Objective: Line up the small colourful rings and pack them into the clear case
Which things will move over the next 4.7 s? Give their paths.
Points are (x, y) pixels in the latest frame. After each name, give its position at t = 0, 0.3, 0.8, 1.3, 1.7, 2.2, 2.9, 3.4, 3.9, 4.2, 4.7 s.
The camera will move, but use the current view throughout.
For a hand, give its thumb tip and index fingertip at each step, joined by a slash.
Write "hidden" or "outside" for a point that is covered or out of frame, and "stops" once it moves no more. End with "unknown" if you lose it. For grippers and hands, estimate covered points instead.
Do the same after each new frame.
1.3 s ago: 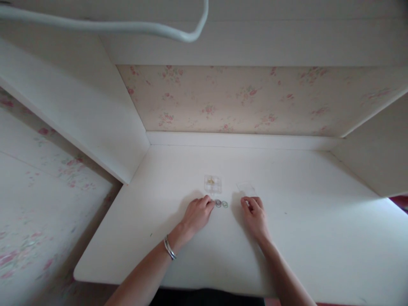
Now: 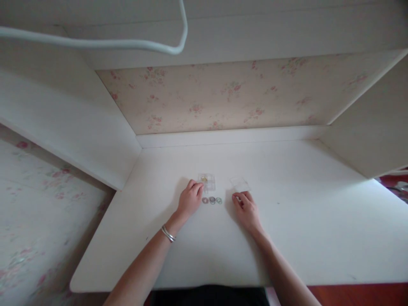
small gold ring: hidden (205, 200) (201, 199) (203, 197) (202, 183) hidden hidden hidden hidden hidden hidden
small pink ring: hidden hidden hidden hidden hidden (201, 199) (204, 198) (205, 187) hidden hidden hidden
left hand: (202, 188)/(204, 186) (195, 201)/(196, 199) (191, 207)/(193, 206) (193, 208)/(195, 207) (193, 209)/(195, 208) (198, 209)/(201, 207) (203, 201)/(204, 204) (204, 189)/(206, 188) (195, 197)/(196, 195) (190, 205)/(190, 208) (191, 205)/(191, 208)
right hand: (235, 197)/(232, 197) (221, 203)/(217, 203) (205, 203)/(206, 206) (207, 197)/(205, 199) (204, 186)/(204, 189) (224, 200)/(221, 202) (228, 204)/(225, 205) (229, 204)/(225, 205) (220, 207)/(217, 208) (203, 202)/(203, 204) (204, 196)/(203, 198)

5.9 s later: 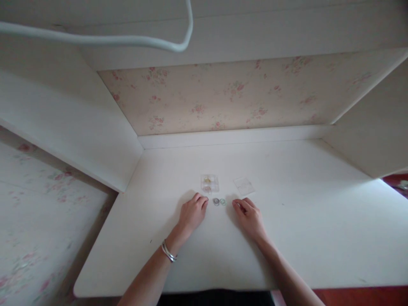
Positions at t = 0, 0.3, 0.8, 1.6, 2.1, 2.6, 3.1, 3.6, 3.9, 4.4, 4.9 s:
small pink ring: (207, 200) (207, 200) (208, 186) hidden hidden hidden hidden hidden hidden hidden hidden
small pink ring: hidden hidden (207, 200) (206, 200) (206, 198) (207, 189) hidden hidden hidden hidden hidden
small dark blue ring: hidden hidden hidden hidden hidden hidden (215, 201) (217, 200) (216, 200) (216, 187) (214, 179)
left hand: (206, 202)/(208, 202) (205, 202)/(208, 204) (208, 187)/(209, 188) (196, 205)/(198, 206) (196, 208)/(199, 209) (197, 209)/(200, 210) (203, 211)/(206, 213) (217, 204)/(220, 203) (217, 204)/(219, 204) (216, 189)/(217, 189) (208, 180)/(210, 181)
right hand: (235, 203)/(232, 204) (236, 203)/(232, 204) (237, 203)/(233, 203) (207, 203)/(208, 206) (208, 200)/(208, 203) (209, 188)/(208, 190) (228, 200)/(226, 202) (232, 201)/(229, 201) stops

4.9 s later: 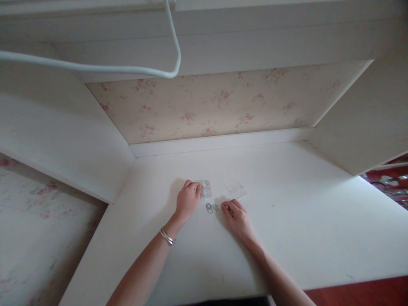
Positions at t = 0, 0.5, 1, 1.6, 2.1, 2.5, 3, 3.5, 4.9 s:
small dark blue ring: (208, 206) (207, 207) (207, 202) (205, 184) hidden hidden hidden hidden hidden
small dark blue ring: hidden hidden hidden (206, 206) (206, 206) (208, 205) (209, 205) (206, 184) hidden
left hand: (200, 187)/(201, 187) (194, 211)/(197, 212) (193, 212)/(196, 214) (191, 212)/(194, 214) (200, 214)/(203, 217) (210, 210)/(212, 210) (210, 207)/(213, 209) (205, 183)/(206, 184) (192, 212)/(196, 212)
right hand: (224, 206)/(221, 207) (211, 209)/(209, 208) (210, 202)/(207, 202) (209, 183)/(207, 184) (224, 199)/(222, 200) (227, 202)/(224, 203) (228, 202)/(224, 203) (229, 202)/(225, 203) (209, 208)/(207, 209)

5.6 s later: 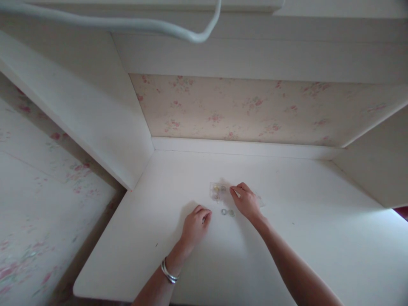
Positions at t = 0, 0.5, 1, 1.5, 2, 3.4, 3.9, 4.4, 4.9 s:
small green ring: (224, 212) (224, 212) (225, 211) (226, 200) (224, 193) hidden hidden hidden hidden
small green ring: hidden hidden hidden (228, 213) (228, 213) (228, 192) hidden hidden hidden
left hand: (210, 214)/(213, 216) (219, 219)/(222, 219) (228, 216)/(229, 216) (227, 201)/(229, 202) (224, 190)/(225, 191) (213, 213)/(216, 217) (213, 215)/(216, 217) (227, 218)/(230, 220) (234, 215)/(235, 216)
right hand: (232, 190)/(229, 190) (247, 207)/(243, 207) (249, 208)/(244, 208) (250, 208)/(244, 208) (251, 207)/(245, 207) (230, 192)/(227, 194) (235, 196)/(232, 198) (243, 210)/(238, 210) (245, 210)/(240, 210)

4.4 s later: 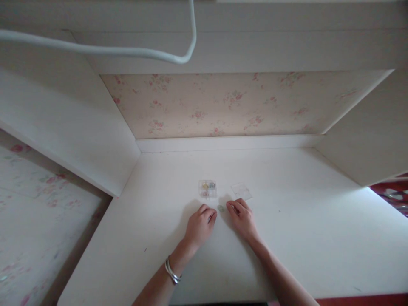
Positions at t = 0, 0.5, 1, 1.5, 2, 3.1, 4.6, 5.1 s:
small green ring: (221, 208) (223, 208) (223, 209) (222, 208) (223, 210) (213, 192) hidden hidden
small green ring: hidden hidden hidden hidden hidden hidden (224, 211) (220, 199)
left hand: (215, 214)/(218, 216) (222, 211)/(223, 212) (220, 211)/(221, 211) (221, 211)/(222, 212) (223, 212)/(223, 212) (212, 192)/(213, 192) (224, 213)/(224, 213) (219, 200)/(220, 201)
right hand: (230, 205)/(226, 205) (232, 205)/(228, 205) (233, 205)/(228, 205) (232, 205)/(228, 206) (232, 205)/(227, 206) (227, 212)/(222, 213) (235, 204)/(231, 203) (236, 203)/(231, 203)

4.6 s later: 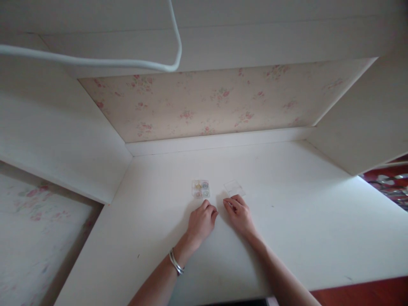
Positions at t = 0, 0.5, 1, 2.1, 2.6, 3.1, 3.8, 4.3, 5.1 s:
clear compartment case: (201, 189) (201, 189) (201, 189) (200, 193) (201, 205) (200, 206) (203, 205) stops
clear case lid: (235, 190) (235, 190) (235, 190) (231, 185) (222, 197) (207, 202) (210, 205) (207, 204) (207, 203)
small green ring: (217, 211) (211, 199) (208, 192) hidden hidden hidden hidden hidden hidden
left hand: (217, 213)/(217, 212) (211, 200)/(212, 201) (206, 191)/(208, 192) (197, 196)/(195, 190) (197, 211)/(196, 202) (200, 215)/(197, 200) (202, 217)/(201, 203) stops
right hand: (227, 202)/(223, 202) (227, 202)/(223, 202) (227, 202)/(223, 202) (241, 191)/(238, 188) (229, 191)/(228, 192) (216, 202)/(215, 198) (220, 200)/(217, 198) (216, 204)/(214, 202) (216, 205)/(214, 203)

